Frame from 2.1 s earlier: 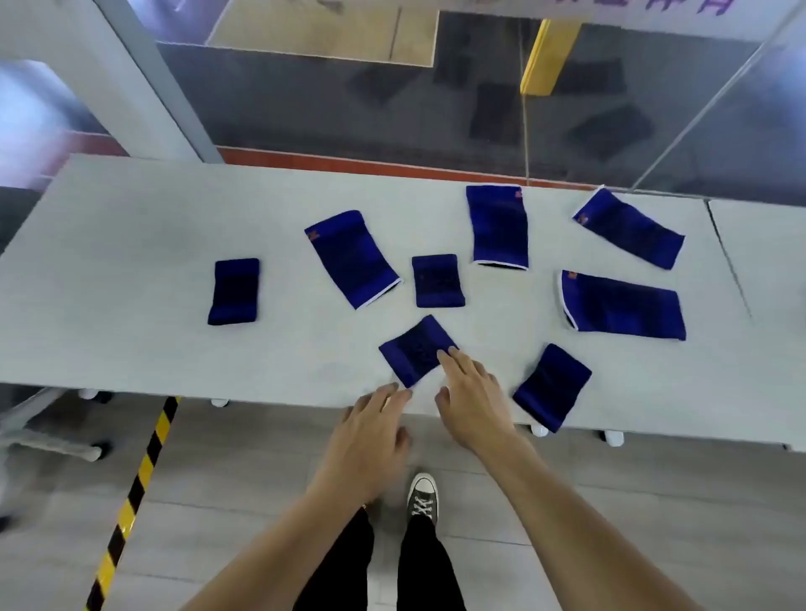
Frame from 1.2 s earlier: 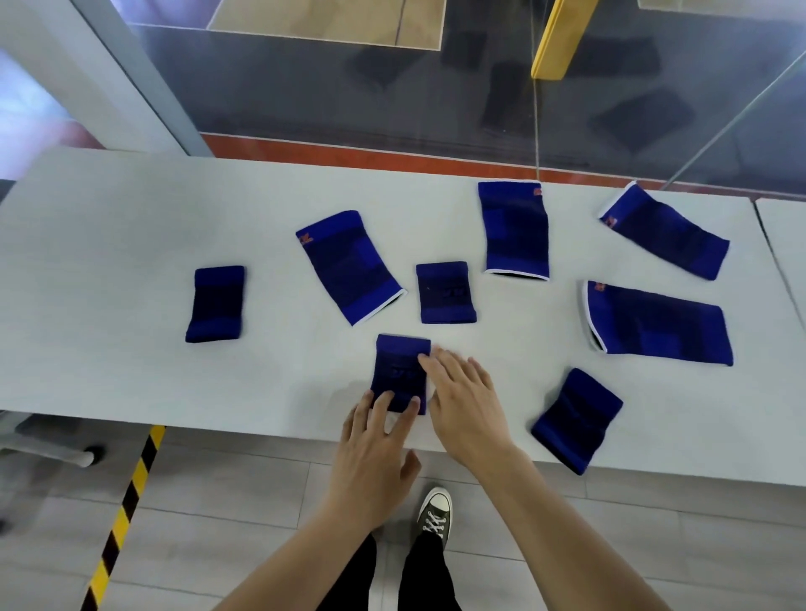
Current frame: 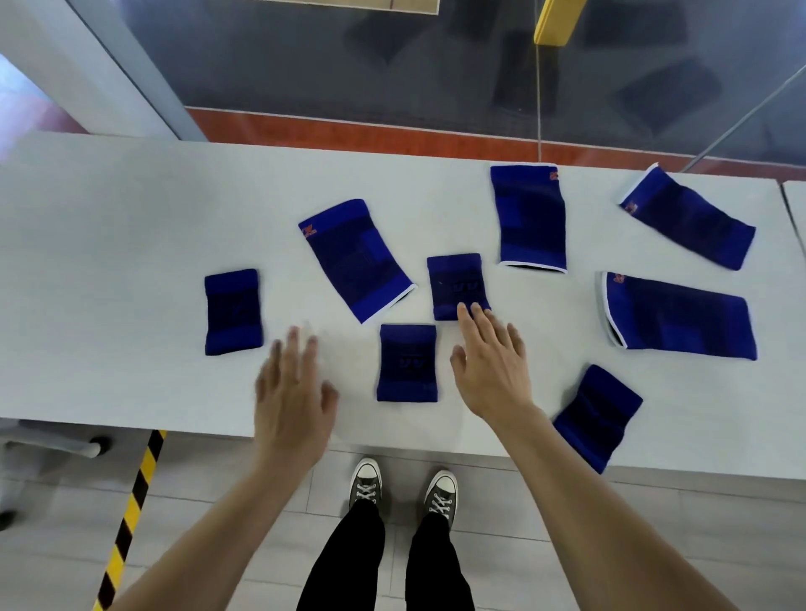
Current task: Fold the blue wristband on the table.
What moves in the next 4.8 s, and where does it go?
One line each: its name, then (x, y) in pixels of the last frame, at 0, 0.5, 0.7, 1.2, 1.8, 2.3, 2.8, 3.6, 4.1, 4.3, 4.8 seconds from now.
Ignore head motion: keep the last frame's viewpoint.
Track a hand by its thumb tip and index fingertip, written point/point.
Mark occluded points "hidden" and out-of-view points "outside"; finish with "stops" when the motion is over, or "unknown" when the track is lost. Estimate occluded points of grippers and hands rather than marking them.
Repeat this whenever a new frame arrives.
small blue wristband: (408, 363) (431, 360) (435, 363) (425, 368) (435, 364) (432, 365) (432, 368) (428, 363) (427, 356) (439, 341) (450, 264)
small blue wristband: (457, 286) (493, 357) (499, 335) (430, 357) (437, 359) (434, 361) (431, 360) (429, 359) (428, 353) (440, 338) hidden
left hand: (333, 389)/(325, 346) (432, 425)/(436, 380) (412, 417)/(410, 370) (419, 417)/(409, 369) (418, 405)/(416, 373) (413, 409)/(415, 375) (413, 398)/(414, 374) (417, 366)/(406, 352) (407, 365)/(417, 352) (413, 368)/(429, 348) (450, 309)/(443, 271)
right hand: (461, 349)/(466, 311) (510, 370)/(526, 359) (523, 348)/(515, 345) (459, 364)/(458, 358) (463, 363)/(463, 363) (460, 356)/(459, 343) (472, 390)/(461, 360) (458, 360)/(457, 370) (458, 364)/(454, 349) (471, 343)/(465, 336) (536, 376)/(539, 352)

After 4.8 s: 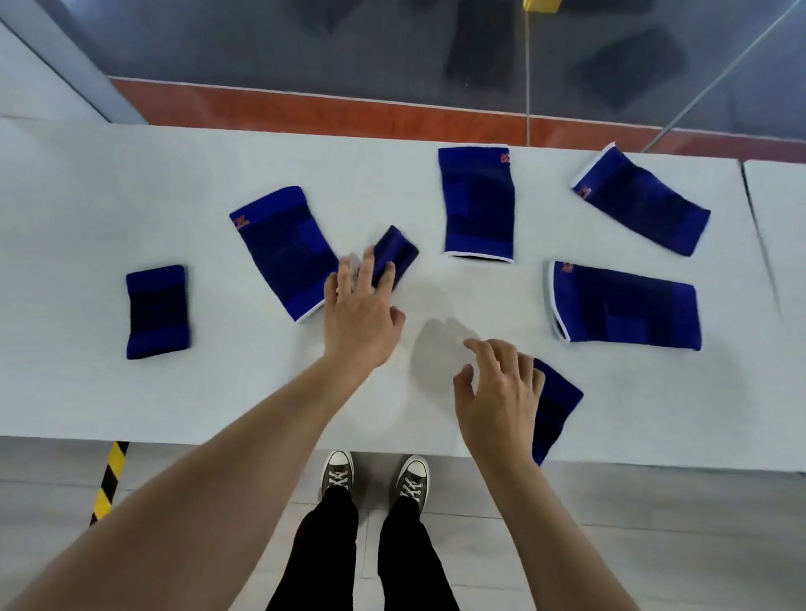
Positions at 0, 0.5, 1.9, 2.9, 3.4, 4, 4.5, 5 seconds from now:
small blue wristband: (553, 406) (469, 356) (416, 358) (416, 358) (416, 358) (417, 358) (418, 359) (412, 380)
small blue wristband: (157, 311) (157, 311) (278, 383) (423, 354) (424, 350) (424, 349) (418, 352) (410, 355)
left hand: (390, 305)/(384, 264) (355, 345)/(355, 289) (241, 401)/(229, 384) (411, 314)/(411, 309) (412, 309)/(410, 306) (406, 318)/(406, 302) (382, 404)/(398, 357) (387, 394)/(388, 375)
right hand: (475, 374)/(479, 350) (436, 388)/(456, 354) (308, 391)/(314, 380) (446, 377)/(444, 388) (449, 372)/(445, 384) (450, 373)/(461, 365) (445, 382)/(451, 369) (441, 399)/(436, 367)

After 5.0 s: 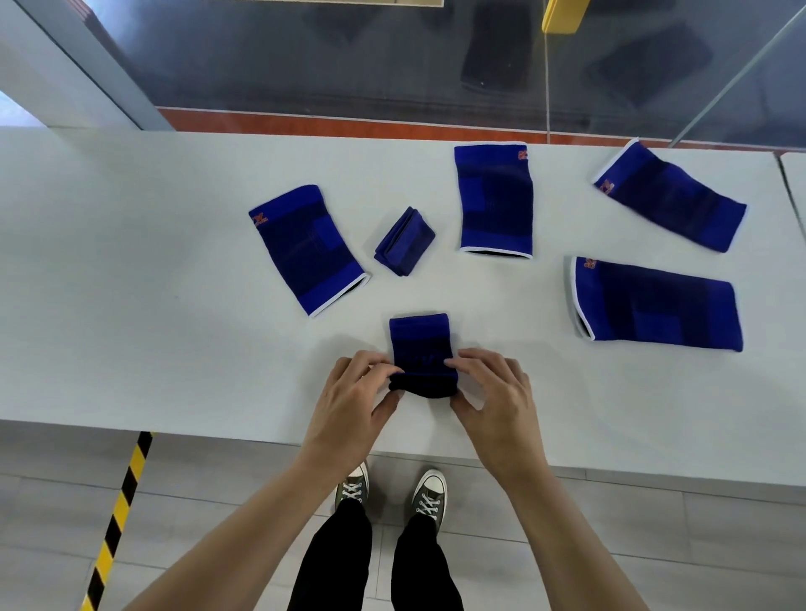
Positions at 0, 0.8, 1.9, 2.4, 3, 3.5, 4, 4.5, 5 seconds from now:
small blue wristband: (423, 375) (421, 343) (419, 260) (413, 240) (404, 246) stops
long blue sleeve with white trim: (495, 200) (495, 200) (495, 200) (495, 200) (498, 292) (472, 372) (488, 342) (506, 341) (493, 296)
long blue sleeve with white trim: (657, 304) (657, 304) (657, 304) (657, 304) (657, 304) (657, 304) (651, 307) (619, 348) (573, 355)
left hand: (397, 388)/(398, 370) (398, 344)/(398, 322) (380, 282)/(376, 237) (389, 291)/(390, 250) (465, 344)/(478, 315) (485, 432)/(454, 396) (517, 414)/(502, 368) (540, 403)/(527, 361) (542, 305)/(537, 295)
right hand: (453, 396)/(448, 361) (441, 336)/(451, 317) (433, 296)/(424, 265) (459, 272)/(463, 230) (513, 385)/(510, 374) (544, 406)/(535, 386) (589, 371)/(593, 352) (646, 409)/(674, 404) (638, 392)/(627, 397)

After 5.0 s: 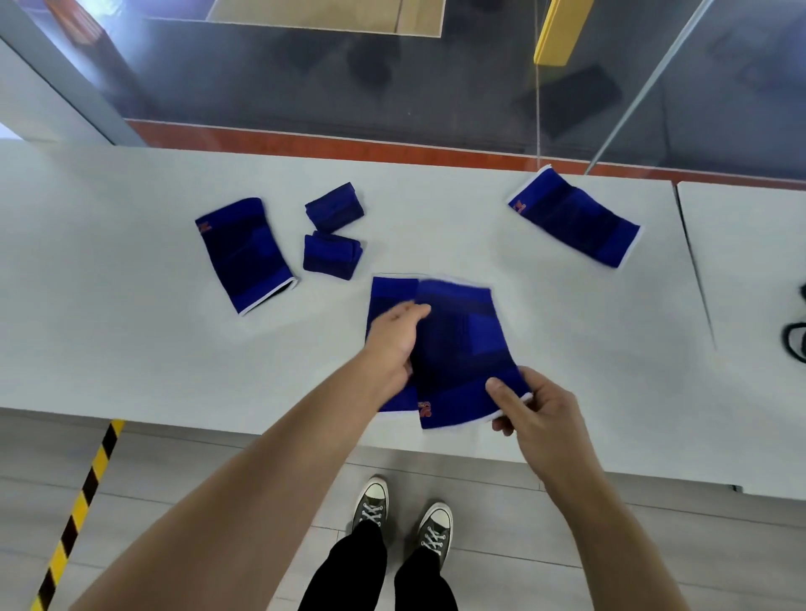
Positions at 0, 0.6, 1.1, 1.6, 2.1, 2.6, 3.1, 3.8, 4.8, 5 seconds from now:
long blue sleeve with white trim: (389, 297) hidden hidden hidden (398, 439) (400, 423) (398, 355) (402, 354) (432, 243) (434, 229)
long blue sleeve with white trim: (462, 353) (406, 344) (408, 345) (403, 346) (398, 364) (400, 365) (401, 321) hidden hidden hidden
left hand: (429, 307)/(430, 298) (379, 288)/(377, 288) (374, 290)/(365, 294) (363, 391)/(361, 374) (341, 403)/(354, 392) (351, 428)/(371, 394) (359, 353)/(353, 374) (377, 375)/(380, 338) (410, 258)/(417, 211) (407, 248)/(418, 200)
right hand: (492, 381)/(482, 385) (437, 383)/(434, 390) (435, 384)/(451, 384) (436, 382)/(437, 377) (454, 432)/(444, 383) (424, 414)/(417, 400) (428, 355)/(428, 361) (427, 348)/(437, 344) (454, 252)/(454, 227) (477, 225)/(487, 201)

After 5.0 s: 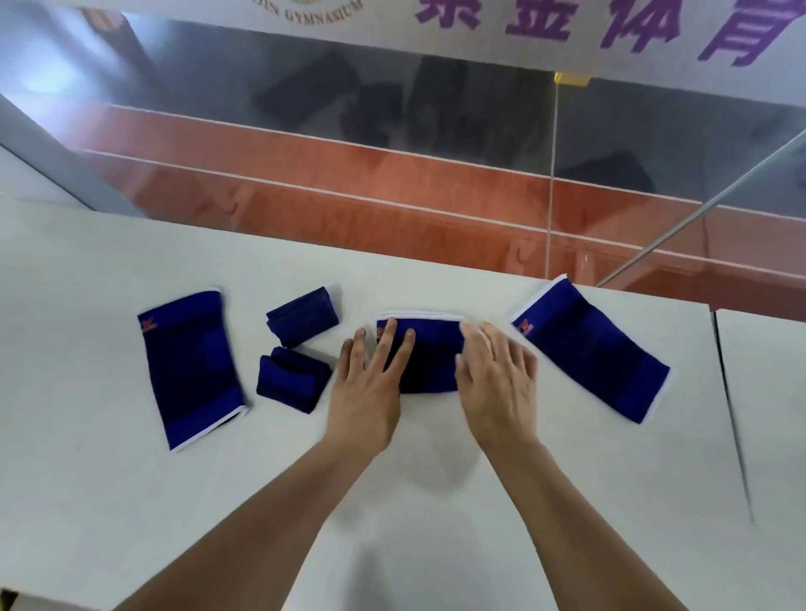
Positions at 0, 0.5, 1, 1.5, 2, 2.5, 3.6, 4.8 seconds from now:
small blue wristband: (293, 379) (293, 379) (266, 379) (284, 382) stops
long blue sleeve with white trim: (592, 349) (561, 375) (520, 464) (489, 475) (483, 487) (483, 487) (483, 487) hidden
long blue sleeve with white trim: (191, 368) (191, 368) (191, 368) (191, 368) (197, 459) (230, 534) (341, 560) (484, 490)
left hand: (385, 376)/(402, 323) (382, 388)/(393, 342) (256, 459)/(264, 412) (267, 468)/(271, 416) (214, 599)/(231, 526) (249, 553)/(260, 492) (311, 546)/(315, 528) (494, 404)/(496, 397)
right hand: (473, 356)/(487, 324) (496, 432)/(516, 413) (454, 551)/(483, 515) (448, 582)/(470, 544) (313, 573)/(320, 538) outside/(346, 584) outside (523, 587)/(514, 582)

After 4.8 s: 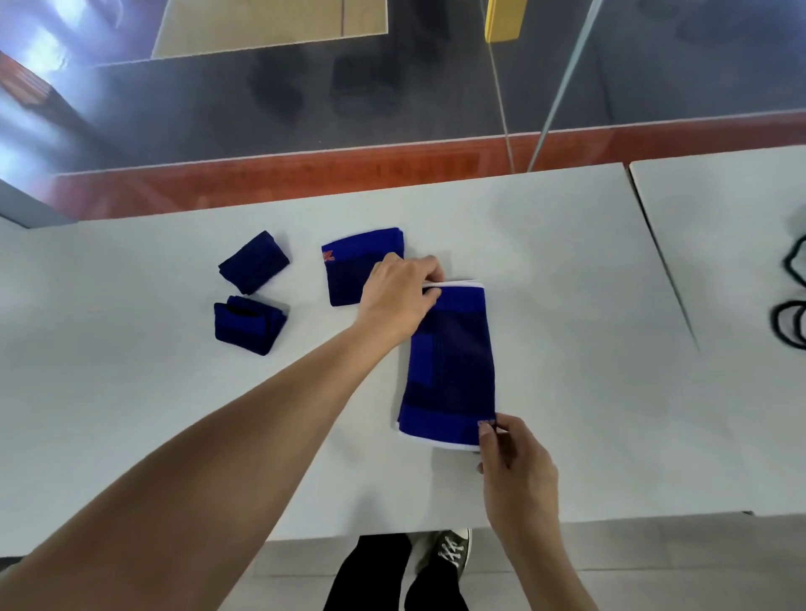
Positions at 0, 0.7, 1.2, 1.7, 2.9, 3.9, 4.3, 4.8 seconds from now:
long blue sleeve with white trim: hidden hidden hidden (451, 442) (433, 384) (440, 378) (442, 345) (442, 344)
long blue sleeve with white trim: (448, 365) (453, 359) (454, 357) (448, 374) (429, 349) hidden hidden hidden
left hand: (436, 285)/(437, 279) (431, 287)/(428, 283) (407, 338)/(431, 317) (403, 431)/(427, 381) (395, 377)/(384, 404) (425, 388)/(424, 346) (428, 356)/(427, 312) (377, 343)/(378, 335)
right hand: (490, 424)/(482, 421) (497, 413)/(498, 410) (493, 400)/(503, 410) (493, 419)/(494, 411) (477, 375)/(470, 391) (459, 396)/(459, 355) (465, 363)/(459, 322) (453, 352)/(485, 328)

